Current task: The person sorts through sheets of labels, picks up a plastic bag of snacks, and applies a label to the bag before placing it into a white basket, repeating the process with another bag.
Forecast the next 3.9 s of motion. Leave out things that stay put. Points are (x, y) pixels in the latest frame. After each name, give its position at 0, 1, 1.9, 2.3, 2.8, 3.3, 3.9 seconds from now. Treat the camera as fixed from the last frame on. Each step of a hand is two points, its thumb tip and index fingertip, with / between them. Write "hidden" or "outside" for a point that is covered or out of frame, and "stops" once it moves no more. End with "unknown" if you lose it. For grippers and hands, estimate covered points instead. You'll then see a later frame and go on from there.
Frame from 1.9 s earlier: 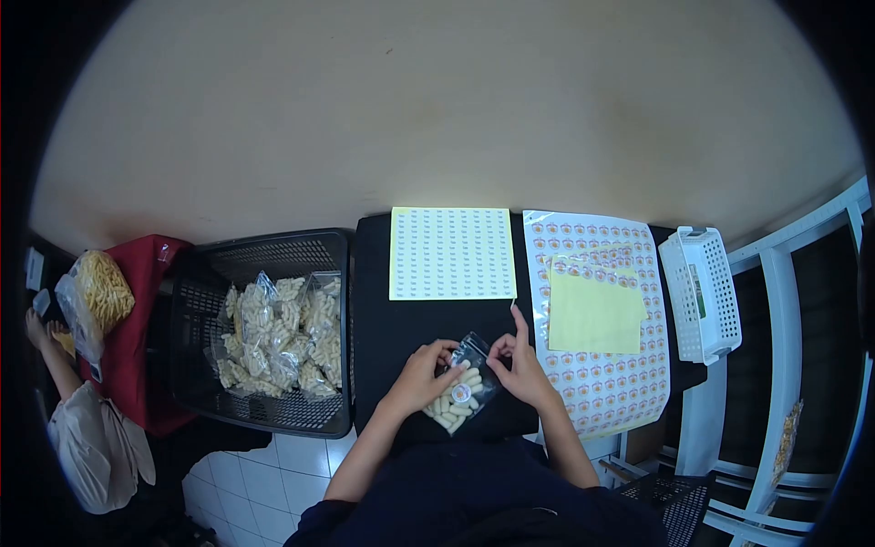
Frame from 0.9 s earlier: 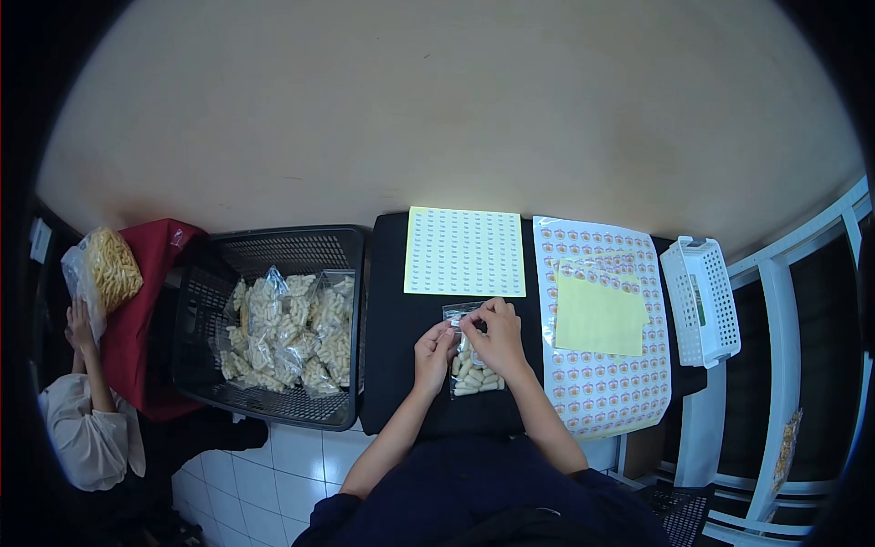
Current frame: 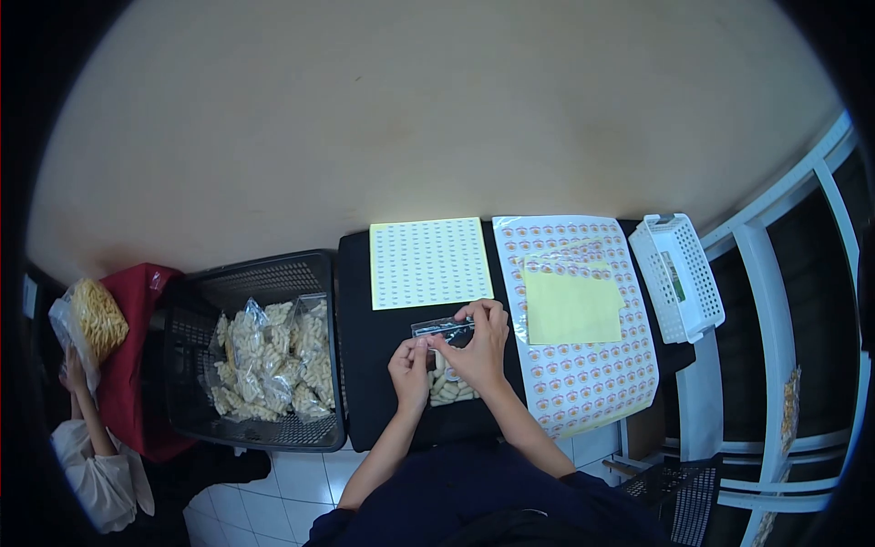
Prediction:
clear bag of white snacks: (447, 366) (678, 245) (649, 216) (650, 213) stops
left hand: (421, 339)/(429, 339) (548, 398)/(534, 352) (548, 393)/(530, 353) (549, 394)/(530, 352) (548, 390)/(531, 351) (312, 363)/(303, 360) (333, 332)/(327, 319)
right hand: (439, 339)/(460, 321) (687, 249)/(689, 244) (653, 224)/(656, 216) (650, 218)/(653, 216) (649, 227)/(658, 216) (567, 302)/(575, 281) (394, 395)/(383, 385)

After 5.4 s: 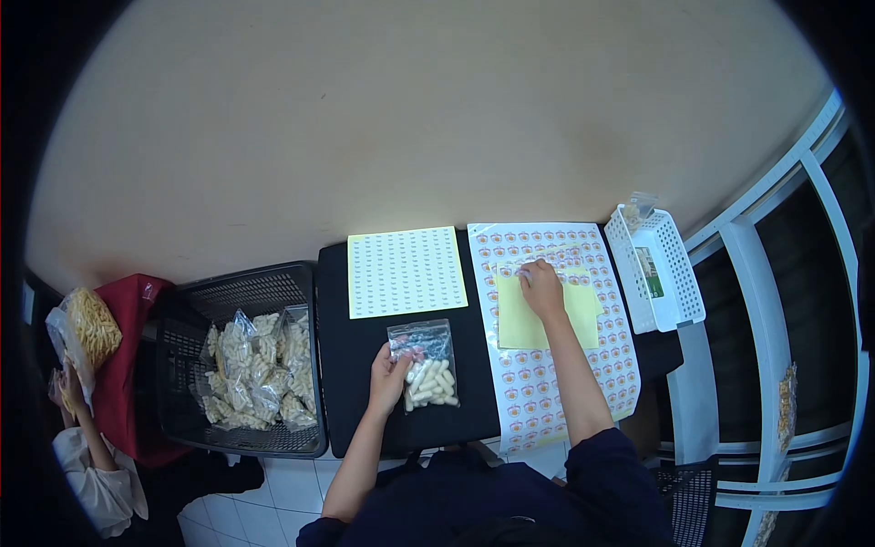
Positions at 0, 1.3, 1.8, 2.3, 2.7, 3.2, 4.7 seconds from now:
clear bag of white snacks: (425, 366) (474, 358) (445, 360) (425, 347) (440, 349) (434, 357) (386, 341)
white plastic basket: (654, 269) (654, 269) (654, 269) (654, 269) (654, 269) (654, 269) (716, 381)
round logo sticker: (524, 275) (480, 343) (454, 362) (427, 351) (443, 353) hidden hidden
left hand: (410, 352)/(411, 341) (451, 331)/(471, 328) (416, 330)/(439, 322) (386, 321)/(411, 307) (396, 325)/(421, 314) (437, 357)/(407, 325) (383, 336)/(364, 332)
right hand: (525, 275)/(526, 269) (491, 358)/(490, 352) (461, 378)/(458, 368) (429, 399)/(431, 359) (479, 376)/(498, 340) (639, 242)/(649, 237) (710, 415)/(721, 411)

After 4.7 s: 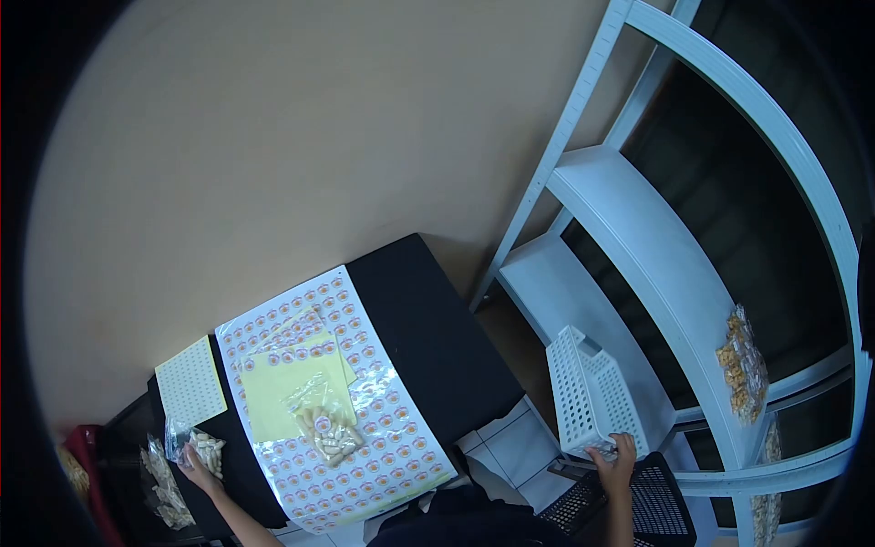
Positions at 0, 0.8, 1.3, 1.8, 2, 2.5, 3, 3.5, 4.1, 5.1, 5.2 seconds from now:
clear bag of white snacks: (195, 447) (192, 450) (182, 457) (180, 463) (178, 460) (196, 455) (188, 466) (148, 492) (166, 482) (163, 454) (161, 447)
white plastic basket: (595, 397) (551, 416) (545, 386) (550, 390) (550, 388) (551, 401) stops
round logo sticker: hidden hidden hidden hidden hidden hidden hidden (149, 498) (166, 484) hidden hidden
left hand: (186, 446)/(181, 443) (186, 449)/(178, 448) (176, 457)/(169, 454) (174, 463)/(165, 457) (174, 464)/(166, 457) (189, 460)/(177, 455) (185, 467)/(165, 454) (153, 499)/(132, 464) (162, 477)/(151, 457) (155, 455)/(161, 438) (152, 448)/(158, 431)
right hand: (586, 452)/(606, 442) (556, 438)/(567, 425) (534, 407)/(543, 403) (530, 415)/(543, 402) (517, 407)/(531, 397) (534, 417)/(538, 412) (273, 469)/(269, 461) (154, 503)/(143, 489) (171, 496)/(155, 476) (164, 381)/(164, 364) (164, 382)/(164, 366)

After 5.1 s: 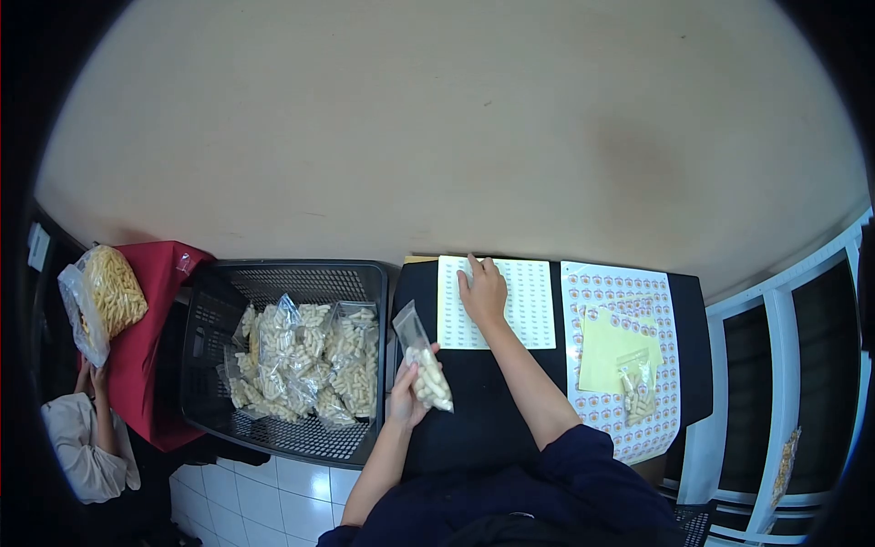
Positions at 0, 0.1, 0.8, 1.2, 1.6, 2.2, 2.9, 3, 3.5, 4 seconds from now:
clear bag of white snacks: (424, 364) (428, 353) (427, 345) (426, 345) (426, 345) (424, 344) (446, 343) (447, 342) (483, 389) (484, 409)
round logo sticker: hidden hidden hidden hidden hidden hidden (438, 347) (438, 348) (482, 393) (486, 413)
small white date label: hidden hidden hidden hidden hidden (452, 266) (479, 248) (487, 277) (533, 337) (547, 369)
left hand: (411, 362)/(422, 340) (414, 351)/(428, 330) (414, 340)/(430, 318) (414, 340)/(428, 318) (414, 340)/(429, 318) (412, 339)/(428, 318) (442, 346)/(428, 328) (449, 348)/(428, 326) (486, 397)/(459, 355) (476, 409)/(472, 389)
right hand: (462, 274)/(472, 256) (461, 275)/(471, 258) (451, 274)/(459, 257) (449, 276)/(455, 263) (452, 274)/(456, 264) (451, 274)/(455, 263) (467, 278)/(481, 258) (465, 319)/(491, 279) (487, 378)/(529, 336) (493, 421)/(547, 367)

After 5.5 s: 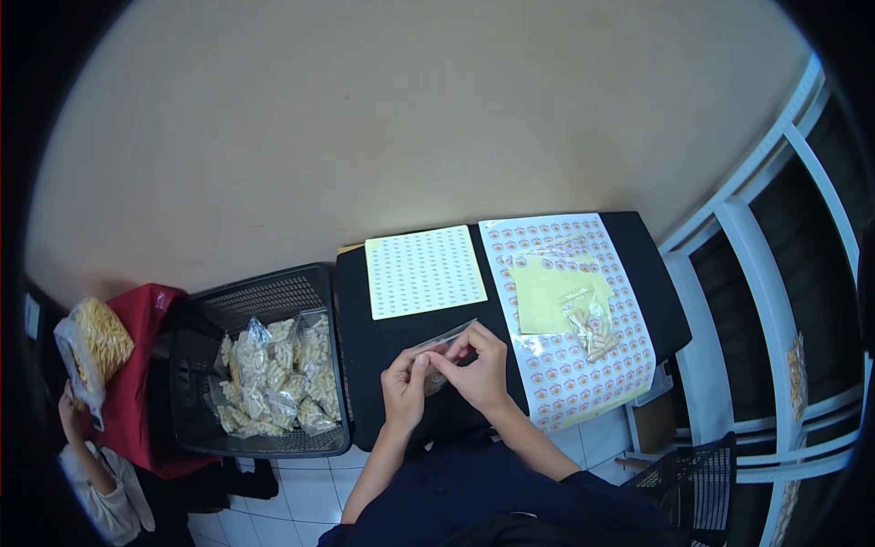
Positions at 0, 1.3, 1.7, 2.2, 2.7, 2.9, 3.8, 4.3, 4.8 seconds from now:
clear bag of white snacks: (440, 360) (434, 362) (430, 340) stops
left hand: (421, 354)/(436, 347) (398, 341)/(412, 339) (460, 320)/(441, 288) (526, 300)/(508, 272) (517, 279)/(502, 260) (515, 280)/(499, 259) (512, 279)/(490, 260) (512, 277)/(494, 263) (513, 280)/(498, 266)
right hand: (433, 352)/(451, 354) (519, 268)/(528, 257) (521, 267)/(528, 256) (534, 267)/(528, 247) (527, 268)/(527, 257) (522, 272)/(524, 257) (524, 275)/(523, 267) (523, 271)/(522, 266) (529, 263)/(529, 262)

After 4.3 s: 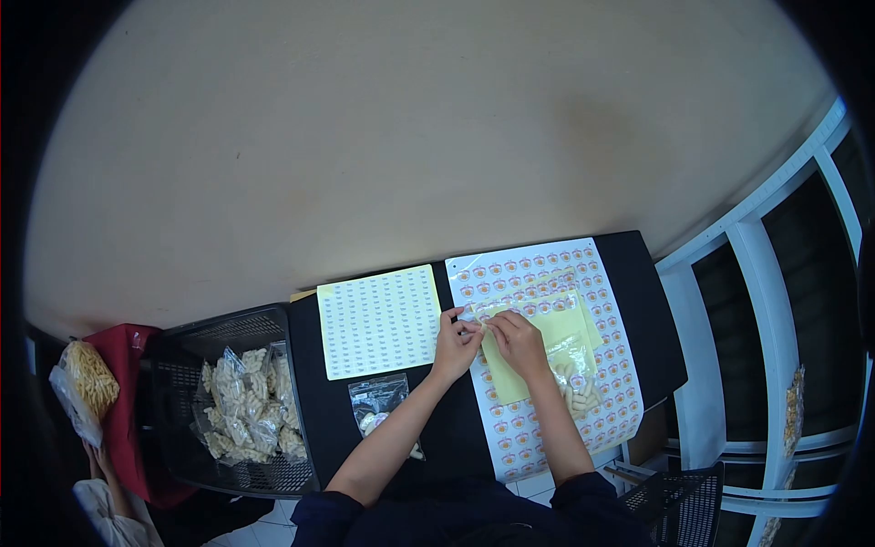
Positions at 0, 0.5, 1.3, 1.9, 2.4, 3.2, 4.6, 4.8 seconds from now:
clear bag of white snacks: (576, 377) (576, 377) (576, 377) (576, 377) (576, 377) (576, 373) (689, 525) (657, 530)
clear bag of white snacks: (381, 412) (381, 412) (381, 412) (379, 427) (384, 426) (417, 432) (690, 523) (657, 527)
round logo sticker: hidden hidden hidden (383, 417) (394, 420) (412, 425) hidden hidden
round logo sticker: (485, 323) (493, 316) (506, 320) (402, 438) (429, 443) (596, 372) (695, 529) (686, 526)
small white date label: hidden hidden hidden (353, 402) (357, 403) (383, 405) hidden hidden
left hand: (482, 331)/(462, 310) (483, 334)/(466, 316) (473, 328)/(450, 303) (386, 445)/(345, 418) (404, 455)/(391, 426) (435, 454)/(406, 424) (587, 424)/(583, 386) (508, 411)/(500, 382)
right hand: (493, 328)/(492, 322) (501, 318)/(501, 316) (518, 308)/(516, 303) (408, 439)/(406, 431) (438, 445)/(434, 437) (605, 377)/(588, 382) (693, 534)/(692, 523) (686, 528)/(680, 520)

